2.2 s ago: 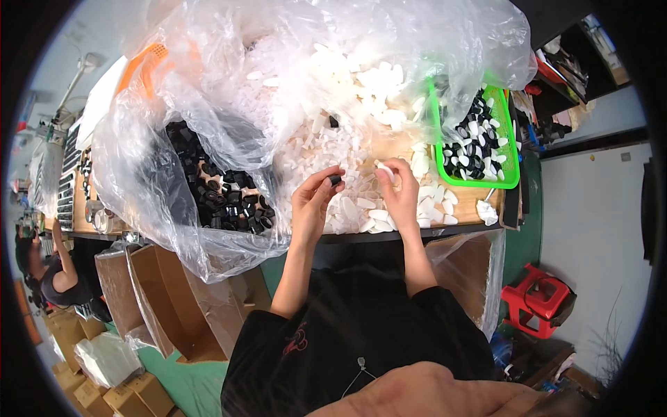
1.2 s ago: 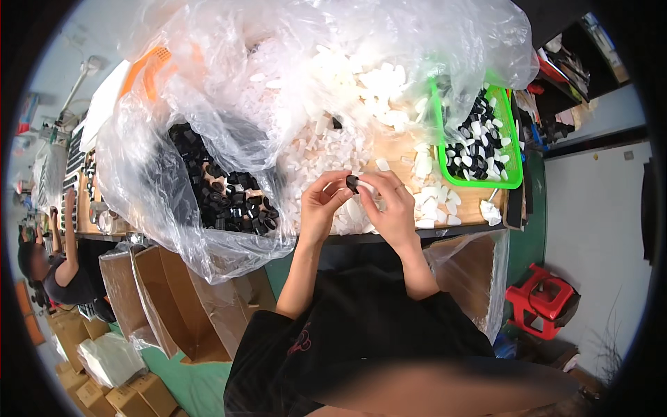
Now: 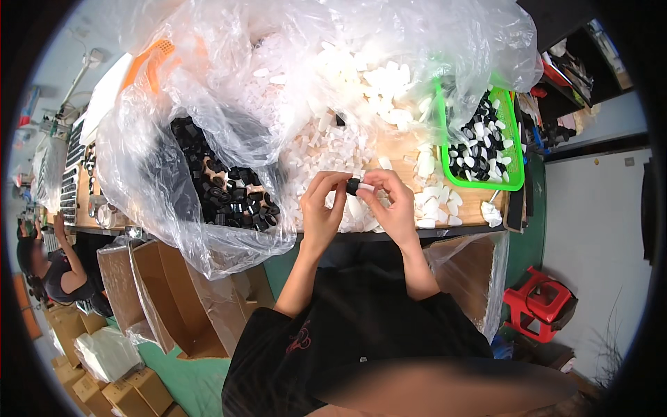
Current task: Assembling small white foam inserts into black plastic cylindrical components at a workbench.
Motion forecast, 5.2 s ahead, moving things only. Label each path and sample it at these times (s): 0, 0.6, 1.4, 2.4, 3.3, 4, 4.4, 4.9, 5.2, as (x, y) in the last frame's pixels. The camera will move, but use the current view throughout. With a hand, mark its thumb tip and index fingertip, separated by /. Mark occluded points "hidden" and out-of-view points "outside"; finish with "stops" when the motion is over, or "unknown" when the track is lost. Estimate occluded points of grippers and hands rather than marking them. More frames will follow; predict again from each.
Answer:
white foam insert: (366, 187) (374, 185) (348, 192) (345, 195) (335, 195) stops
left hand: (343, 185)/(349, 175) (349, 187)/(350, 179) (350, 191)/(353, 192) (361, 197)/(358, 186) (351, 193)/(350, 176) (352, 193)/(349, 175) (357, 196)/(356, 178) (352, 194)/(348, 178) (351, 194)/(349, 177)
right hand: (358, 194)/(366, 178) (364, 194)/(366, 175) (367, 198)/(371, 187) (367, 194)/(363, 186) (403, 164)/(402, 159) (372, 185)/(370, 177) (367, 193)/(363, 188) (405, 169)/(401, 162) (416, 170)/(414, 155)

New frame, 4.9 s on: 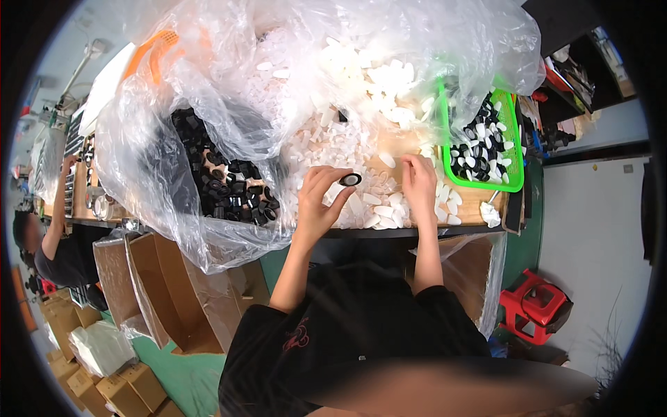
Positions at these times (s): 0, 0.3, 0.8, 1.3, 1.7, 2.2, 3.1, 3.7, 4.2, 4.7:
black plastic oval collar: (350, 179) (353, 179) (353, 179) (355, 184) (358, 187) (356, 184) (359, 182) (484, 154) hidden hidden
black plastic oval collar: hidden hidden hidden hidden hidden hidden hidden hidden (248, 173) (265, 169)
small translucent plastic plug: hidden hidden (392, 171) (359, 183) (358, 187) (356, 184) hidden hidden hidden hidden
left hand: (353, 190)/(349, 173) (352, 190)/(350, 173) (355, 191)/(354, 171) (357, 194)/(355, 175) (357, 196)/(358, 178) (347, 183)/(352, 174) (350, 182)/(354, 174) (249, 183)/(245, 171) (266, 174)/(262, 168) (262, 175)/(259, 164)
right hand: (405, 167)/(402, 159) (415, 168)/(414, 153) (394, 175)/(395, 168) (376, 191)/(370, 187) (372, 196)/(364, 189) (364, 187)/(359, 175) (363, 181)/(374, 174) (480, 155)/(488, 150) (402, 163)/(399, 159) (378, 168)/(379, 161)

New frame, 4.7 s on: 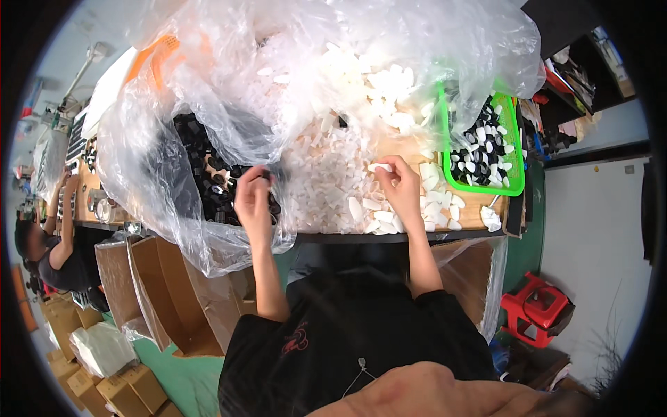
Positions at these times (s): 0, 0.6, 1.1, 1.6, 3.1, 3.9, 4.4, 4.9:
black plastic oval collar: (265, 175) (345, 193) (352, 195) (354, 192) (372, 179) (370, 177) (369, 179) (335, 184)
white foam insert: (380, 168) (356, 195) (360, 193) (360, 192) (357, 184) (351, 184) (354, 184) (322, 195)
left hand: (263, 181)/(260, 170) (350, 206)/(343, 182) (355, 206)/(351, 183) (346, 193)/(351, 179) (348, 188)/(349, 188) (355, 186)/(354, 186) (354, 190)/(351, 184) (335, 195)/(331, 180)
right hand: (377, 173)/(378, 166) (362, 199)/(367, 191) (365, 195)/(367, 188) (357, 200)/(364, 184) (371, 188)/(369, 180) (371, 185)/(368, 177) (370, 187)/(366, 181) (354, 168)/(351, 164)

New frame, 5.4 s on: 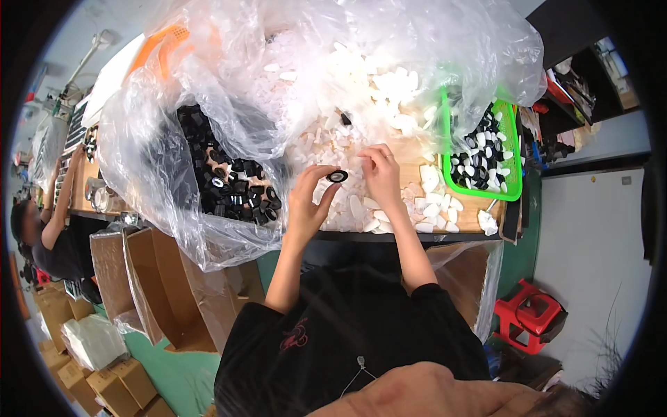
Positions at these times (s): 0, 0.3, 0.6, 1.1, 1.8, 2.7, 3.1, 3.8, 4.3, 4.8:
black plastic oval collar: (337, 176) (345, 178) (357, 185) (355, 182) (349, 182) (321, 183) (314, 185) (323, 198) (312, 197) (327, 188)
small translucent plastic plug: (360, 157) (359, 172) (359, 182) (356, 183) (350, 182) (321, 183) (314, 185) (323, 198) (312, 197) (327, 188)
left hand: (336, 185)/(334, 170) (344, 187)/(343, 172) (357, 194)/(355, 178) (357, 193)/(354, 176) (348, 192)/(348, 176) (321, 193)/(317, 177) (314, 193)/(310, 179) (325, 203)/(322, 190) (313, 203)/(308, 191) (326, 198)/(323, 182)
right hand: (365, 159)/(361, 154) (365, 170)/(365, 164) (359, 173)/(361, 167) (363, 189)/(366, 181) (394, 150)/(391, 143) (357, 116)/(352, 105) (346, 130)/(331, 129) (282, 95)/(281, 79) (296, 85)/(307, 74) (394, 179)/(392, 167)

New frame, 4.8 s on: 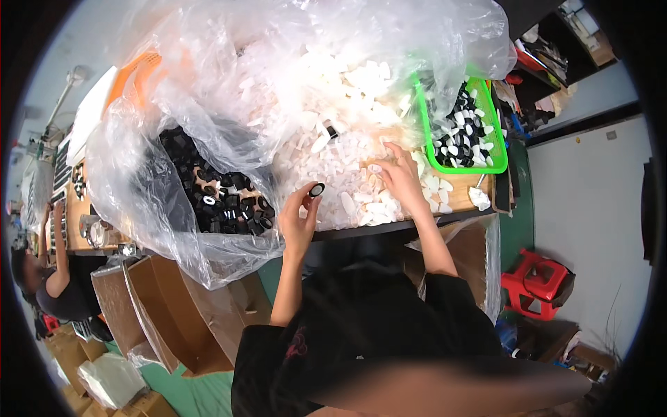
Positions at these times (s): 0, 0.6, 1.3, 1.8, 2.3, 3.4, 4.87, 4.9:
black plastic oval collar: (317, 190) (350, 183) (342, 193) (456, 137) hidden hidden hidden hidden
black plastic oval collar: hidden hidden hidden (230, 204) (269, 186) (320, 176) (338, 174) (340, 173)
white foam insert: (320, 143) (320, 143) (320, 143) (320, 143) (320, 143) (325, 172) (325, 184) (326, 183)
small translucent plastic plug: (317, 190) (351, 183) hidden hidden hidden hidden hidden hidden
left hand: (317, 200)/(312, 184) (350, 191)/(349, 175) (336, 193)/(340, 184) (244, 206)/(241, 198) (267, 192)/(262, 181) (320, 184)/(315, 166) (315, 185)/(314, 190) (314, 185)/(314, 190)
right hand: (380, 171)/(377, 160) (361, 184)/(359, 179) (343, 191)/(346, 183) (455, 145)/(461, 137) (326, 143)/(332, 139) (332, 180)/(338, 174) (342, 185)/(341, 175) (343, 184)/(341, 174)

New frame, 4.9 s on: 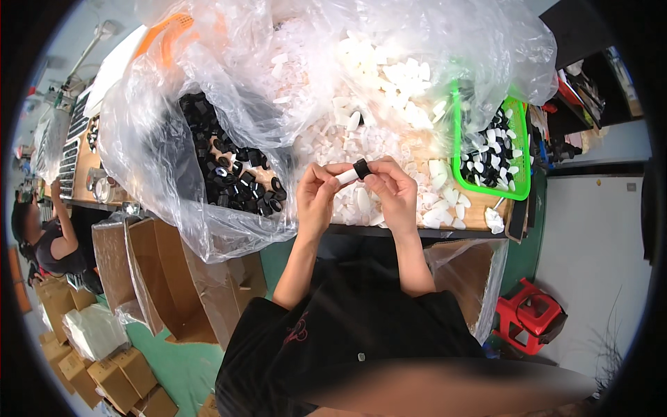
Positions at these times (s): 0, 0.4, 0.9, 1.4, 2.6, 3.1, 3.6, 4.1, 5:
black plastic oval collar: (362, 169) (362, 164) (361, 171) (363, 175) (342, 174) (335, 174) (346, 171) (351, 177) (349, 178)
white foam insert: (346, 177) (348, 172) (348, 178) (350, 183) (324, 185) (318, 185) (329, 184) hidden hidden
small translucent plastic plug: hidden hidden hidden hidden hidden hidden (362, 169) (354, 175) (349, 178)
left hand: (333, 176)/(332, 181) (353, 174)/(352, 170) (352, 177)/(350, 178) (351, 182)/(348, 185) (340, 184)/(338, 169) (333, 181)/(328, 167) (344, 180)/(340, 164) (351, 185)/(347, 169) (348, 186)/(347, 170)
right hand: (363, 181)/(363, 170) (367, 176)/(363, 166) (367, 180)/(364, 172) (367, 185)/(365, 176) (403, 156)/(404, 152) (359, 138)/(362, 129) (366, 172)/(368, 164) (360, 180)/(359, 175) (367, 184)/(363, 177)

